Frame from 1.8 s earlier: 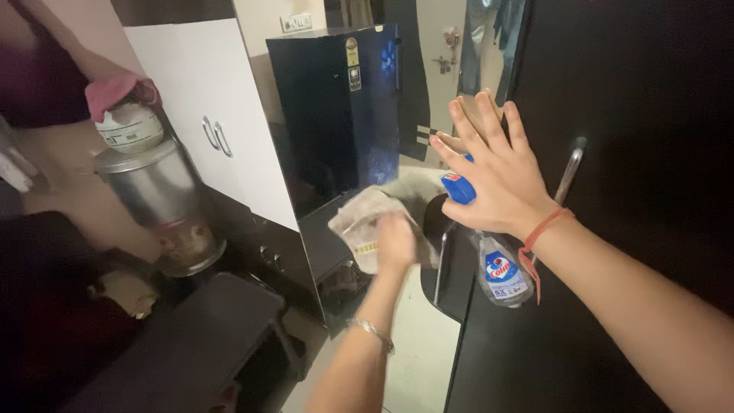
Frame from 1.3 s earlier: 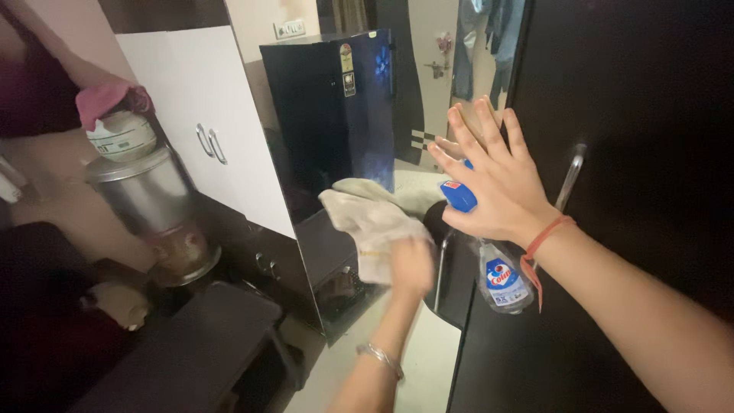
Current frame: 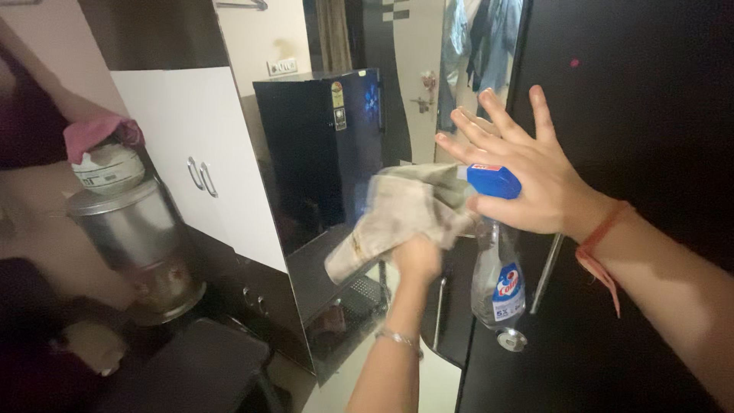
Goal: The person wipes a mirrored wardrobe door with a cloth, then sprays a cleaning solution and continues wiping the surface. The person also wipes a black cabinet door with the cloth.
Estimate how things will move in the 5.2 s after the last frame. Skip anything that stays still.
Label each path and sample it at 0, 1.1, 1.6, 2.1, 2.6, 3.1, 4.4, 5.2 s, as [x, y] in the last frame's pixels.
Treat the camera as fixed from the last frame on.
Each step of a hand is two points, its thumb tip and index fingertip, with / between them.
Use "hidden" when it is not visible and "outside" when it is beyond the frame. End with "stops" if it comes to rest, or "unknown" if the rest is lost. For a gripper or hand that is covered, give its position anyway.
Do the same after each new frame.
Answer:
beige cleaning cloth: [396, 221] [425, 211] [418, 239] [342, 238] [339, 247] [286, 250] [295, 271] [427, 314]
Colin spray bottle with blue nozzle: [499, 258] [503, 255] [502, 253] [490, 252] [469, 251] [472, 262] [472, 252] [471, 264]
left hand: [428, 226]/[413, 216] [478, 230]/[463, 205] [463, 242]/[450, 220] [385, 228]/[391, 230] [371, 235]/[373, 230] [306, 242]/[316, 239] [297, 237]/[314, 235] [409, 274]/[426, 277]
right hand: [477, 204]/[440, 140] [477, 199]/[444, 126] [474, 204]/[449, 121] [469, 198]/[442, 126] [448, 205]/[441, 138] [445, 214]/[440, 139] [458, 202]/[444, 129] [439, 207]/[441, 140]

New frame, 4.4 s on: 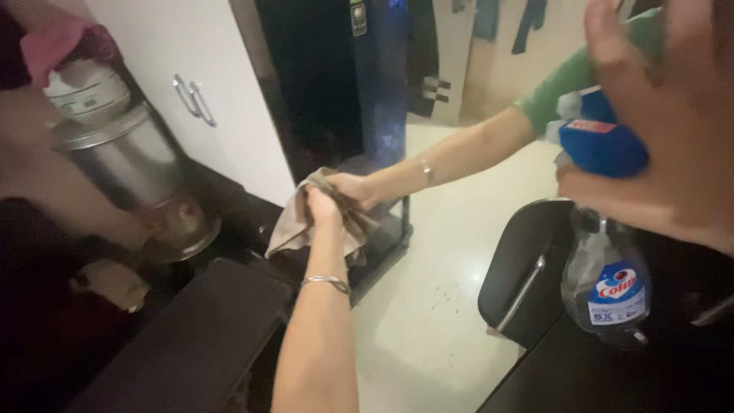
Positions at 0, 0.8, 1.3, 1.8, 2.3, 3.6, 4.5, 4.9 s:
beige cleaning cloth: [307, 220] [468, 282] [347, 230] [321, 221] [458, 287] [432, 258] [331, 226] [349, 227]
Colin spray bottle with blue nozzle: [603, 247] [588, 260] [581, 238] [572, 239] [565, 254] [581, 250] [576, 259] [581, 259]
left hand: [309, 182]/[329, 178] [450, 235]/[467, 237] [357, 203]/[369, 197] [338, 198]/[343, 195] [463, 252]/[464, 254] [444, 245]/[438, 232] [340, 203]/[350, 199] [354, 202]/[357, 200]
right hand: [577, 157]/[596, 17] [544, 165]/[576, 42] [548, 153]/[587, 18] [552, 152]/[599, 26] [527, 167]/[569, 53] [540, 168]/[582, 57] [533, 175]/[562, 54] [539, 172]/[572, 56]

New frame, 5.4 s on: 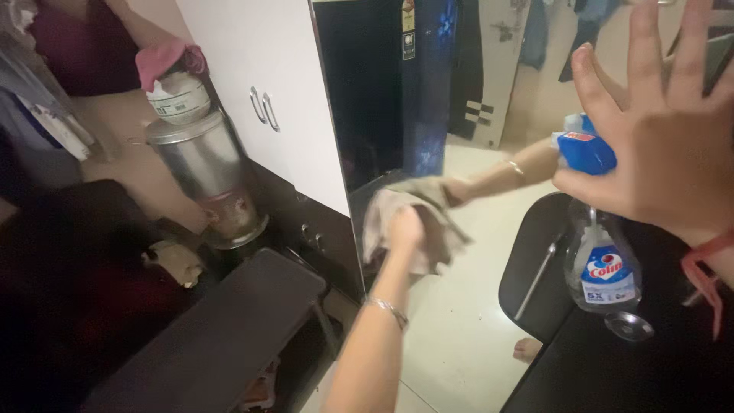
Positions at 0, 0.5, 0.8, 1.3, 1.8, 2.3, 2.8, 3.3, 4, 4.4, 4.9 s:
beige cleaning cloth: [399, 227] [396, 211] [374, 209] [375, 214] [378, 231] [381, 242] [403, 248] [380, 189] [412, 192] [369, 220] [501, 283]
Colin spray bottle with blue nozzle: [599, 237] [588, 228] [590, 238] [598, 242] [610, 241] [614, 247] [618, 250] [620, 251] [616, 247] [607, 244] [602, 243]
left hand: [406, 199]/[407, 199] [398, 191]/[402, 198] [388, 192]/[388, 194] [413, 210]/[405, 211] [399, 217]/[399, 225] [405, 226]/[404, 223] [438, 248]/[430, 238] [427, 200]/[427, 206] [433, 173]/[430, 183] [376, 202]/[376, 210] [529, 282]/[535, 287]
right hand: [572, 163]/[600, 80] [569, 162]/[596, 108] [569, 162]/[596, 119] [561, 168]/[590, 77] [581, 174]/[594, 68] [584, 176]/[596, 69] [576, 179]/[597, 73] [577, 188]/[598, 75] [574, 185]/[595, 79] [568, 183]/[585, 72] [563, 175]/[584, 66]

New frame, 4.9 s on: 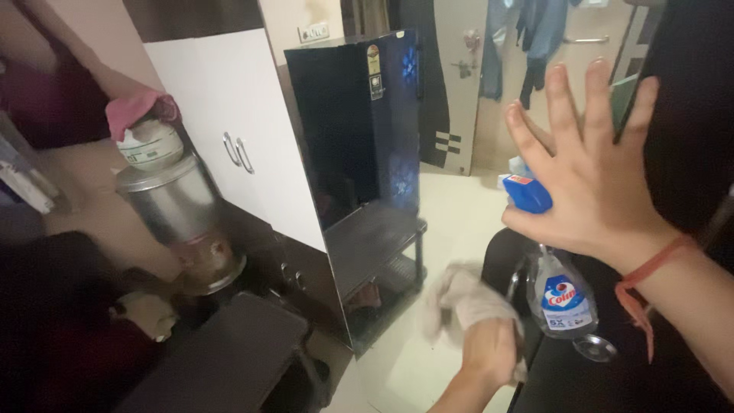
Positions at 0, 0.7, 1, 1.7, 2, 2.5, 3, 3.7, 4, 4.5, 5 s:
beige cleaning cloth: [476, 312] [457, 262] [453, 319] [457, 309] [469, 254] [467, 255] [441, 273] [462, 282] [444, 276] [443, 229] [429, 297]
Colin spray bottle with blue nozzle: [553, 271] [562, 271] [565, 273] [567, 273] [564, 269] [561, 275] [564, 275] stops
left hand: [502, 309]/[509, 313] [490, 280]/[490, 269] [496, 277]/[496, 264] [488, 303]/[487, 288] [503, 250]/[503, 235] [500, 256]/[499, 239] [477, 279]/[472, 265] [492, 292]/[489, 286] [491, 291]/[487, 297] [494, 247]/[489, 230] [477, 303]/[475, 302]

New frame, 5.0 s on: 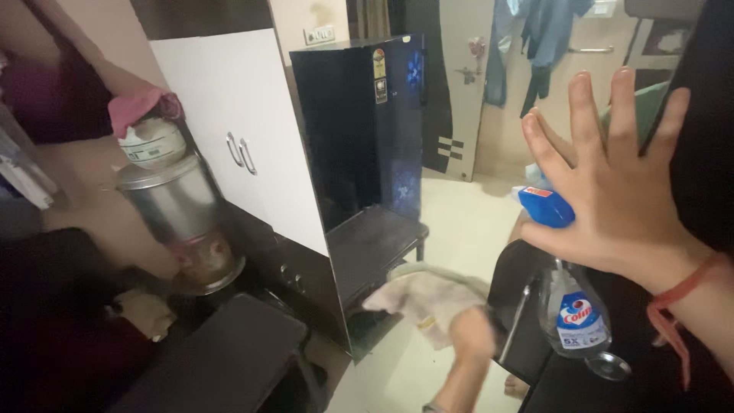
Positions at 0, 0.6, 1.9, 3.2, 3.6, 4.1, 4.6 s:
beige cleaning cloth: [427, 302] [369, 271] [455, 301] [288, 320] [288, 334] [344, 357] [377, 276]
Colin spray bottle with blue nozzle: [569, 287] [565, 286] [594, 305] [530, 363] [506, 345] [503, 340] [566, 287]
left hand: [475, 309]/[473, 308] [434, 267]/[438, 273] [482, 292]/[485, 298] [270, 293]/[267, 289] [312, 298]/[298, 295] [354, 323]/[345, 321] [376, 251]/[370, 242]
right hand: [524, 221]/[530, 125] [525, 222]/[529, 127] [537, 237]/[536, 136] [457, 315]/[475, 313] [439, 308]/[457, 304] [432, 299]/[447, 293] [554, 233]/[560, 159]

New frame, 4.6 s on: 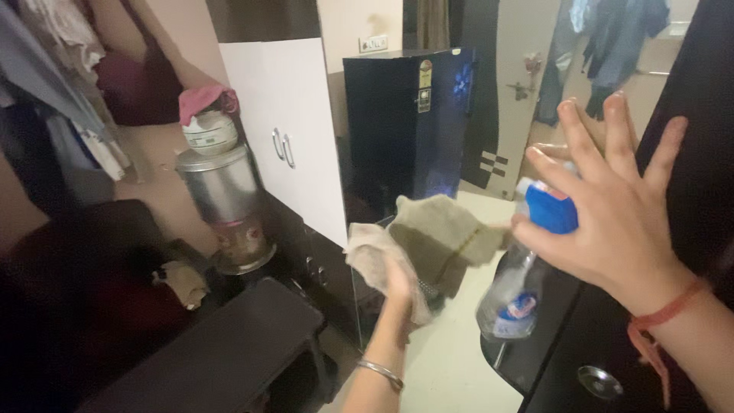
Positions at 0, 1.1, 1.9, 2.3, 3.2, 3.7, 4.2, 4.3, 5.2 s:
beige cleaning cloth: [382, 266] [424, 290] [389, 219] [395, 276] [374, 258] [378, 262] [375, 263] [388, 284] [425, 275]
Colin spray bottle with blue nozzle: [522, 275] [545, 288] [549, 294] [538, 286] [542, 287] [545, 289] [551, 291] [552, 292] [547, 281]
left hand: [384, 242]/[380, 234] [431, 270]/[430, 264] [412, 202]/[408, 198] [405, 248]/[406, 250] [392, 239]/[394, 241] [388, 245]/[391, 245] [393, 254]/[389, 249] [403, 269]/[399, 263] [479, 280]/[463, 260]
right hand: [517, 227]/[531, 163] [510, 230]/[514, 153] [517, 229]/[520, 156] [508, 220]/[518, 155] [512, 233]/[513, 153] [519, 228]/[514, 149] [529, 227]/[522, 153] [525, 229]/[520, 152] [515, 231]/[511, 146]

